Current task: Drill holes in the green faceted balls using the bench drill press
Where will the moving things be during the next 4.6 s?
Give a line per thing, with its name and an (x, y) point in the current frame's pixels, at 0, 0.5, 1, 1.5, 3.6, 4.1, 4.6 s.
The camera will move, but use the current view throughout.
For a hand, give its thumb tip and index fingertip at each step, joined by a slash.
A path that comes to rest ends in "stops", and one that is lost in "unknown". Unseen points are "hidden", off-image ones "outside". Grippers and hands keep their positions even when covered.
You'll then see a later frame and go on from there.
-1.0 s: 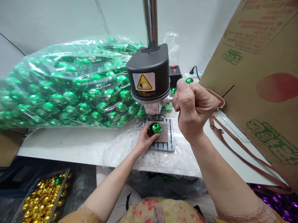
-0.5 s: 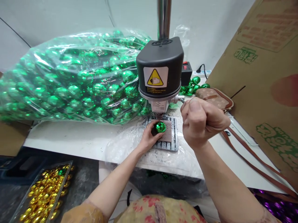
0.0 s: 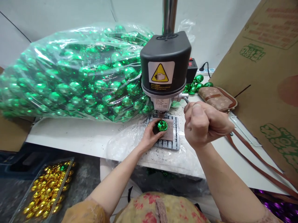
drill press feed lever: (186, 100) (187, 101) (188, 101) (187, 96) (214, 91) hidden hidden
green faceted ball: (162, 126) (162, 126) (162, 125) (162, 157) hidden hidden hidden
left hand: (166, 131)/(161, 119) (166, 131)/(161, 119) (166, 131)/(161, 119) (165, 167)/(168, 158) unknown
right hand: (191, 106)/(199, 127) (189, 112)/(200, 131) (190, 109)/(196, 129) (203, 68)/(203, 103) (203, 64)/(209, 100) (205, 61)/(203, 97) (204, 57)/(209, 94)

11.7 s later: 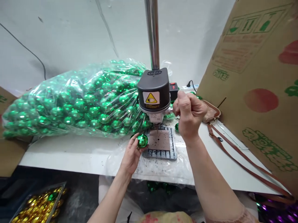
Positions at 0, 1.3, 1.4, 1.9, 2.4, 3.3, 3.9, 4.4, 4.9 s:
green faceted ball: (142, 141) (143, 143) (143, 142) (149, 138) (154, 136) (158, 136) stops
left hand: (138, 138)/(139, 133) (137, 141)/(140, 137) (138, 139)/(141, 135) (148, 136)/(145, 132) (156, 137)/(152, 131) (162, 140)/(158, 131) stops
right hand: (181, 92)/(180, 114) (179, 96)/(180, 113) (179, 96)/(179, 114) (180, 93)/(180, 113) (180, 93)/(179, 113) (178, 103)/(181, 123) (177, 114)/(185, 131) (175, 120)/(186, 134) (174, 124)/(186, 137)

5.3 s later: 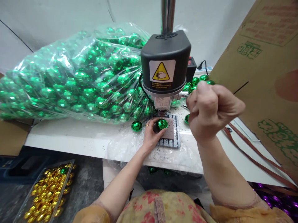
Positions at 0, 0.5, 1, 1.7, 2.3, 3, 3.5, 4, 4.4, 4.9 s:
drill press feed lever: (185, 94) (185, 98) (183, 98) (187, 96) (190, 94) (188, 95) (187, 98) (187, 100) (190, 95) (193, 92)
green faceted ball: (162, 125) (162, 175) hidden hidden hidden hidden hidden hidden hidden hidden
green faceted ball: (136, 126) (136, 126) (137, 126) (155, 123) (161, 124) (162, 124) (163, 124) (162, 125) (157, 132) hidden
left hand: (165, 128)/(160, 119) (159, 183)/(168, 184) (142, 130)/(142, 121) (158, 125)/(152, 117) (165, 128)/(159, 118) (167, 129)/(161, 119) (167, 129)/(161, 119) (166, 129)/(161, 119) (164, 139)/(157, 129) (175, 177)/(185, 177)
right hand: (198, 88)/(199, 115) (204, 75)/(206, 107) (205, 77)/(202, 107) (206, 78)/(204, 107) (207, 75)/(201, 108) (202, 94)/(201, 119) (194, 105)/(202, 125) (188, 113)/(199, 130) (204, 68)/(201, 103) (208, 70)/(207, 104)

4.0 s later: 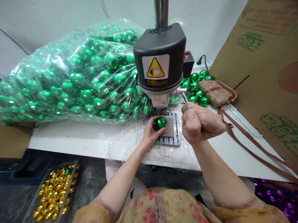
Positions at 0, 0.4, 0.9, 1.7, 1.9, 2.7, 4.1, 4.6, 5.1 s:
drill press feed lever: (184, 97) (186, 91) (190, 87) (190, 88) (190, 88) (190, 87) (187, 91) (185, 94) (185, 94)
green faceted ball: (162, 123) (160, 130) hidden hidden hidden hidden hidden hidden hidden
green faceted ball: hidden hidden hidden (182, 138) (153, 126) (162, 122) stops
left hand: (166, 127)/(161, 117) (164, 137)/(156, 127) (177, 174)/(186, 174) (175, 139)/(172, 128) (147, 124)/(147, 118) (163, 126)/(158, 116) (166, 127)/(161, 118) stops
right hand: (185, 110)/(198, 127) (200, 61)/(198, 99) (204, 62)/(205, 100) (202, 66)/(200, 98) (202, 65)/(199, 99) (204, 66)/(199, 100) (195, 93)/(200, 117) (188, 102)/(198, 122) (186, 110)/(197, 126)

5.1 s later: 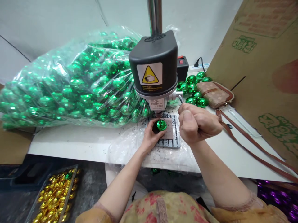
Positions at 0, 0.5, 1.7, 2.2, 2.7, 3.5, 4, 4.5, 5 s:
drill press feed lever: (181, 98) (180, 93) (207, 89) (208, 91) (184, 91) (178, 96) (177, 95) (180, 95) (181, 95)
green faceted ball: hidden hidden hidden hidden hidden (139, 133) (142, 130) (149, 125) (155, 124)
left hand: (165, 130)/(160, 119) (165, 129)/(157, 119) (215, 102)/(210, 96) unknown
right hand: (182, 114)/(193, 129) (191, 66)/(192, 101) (190, 64)/(203, 97) (195, 64)/(199, 98) (196, 66)/(193, 100) (196, 67)/(189, 101) (196, 67)/(191, 101) stops

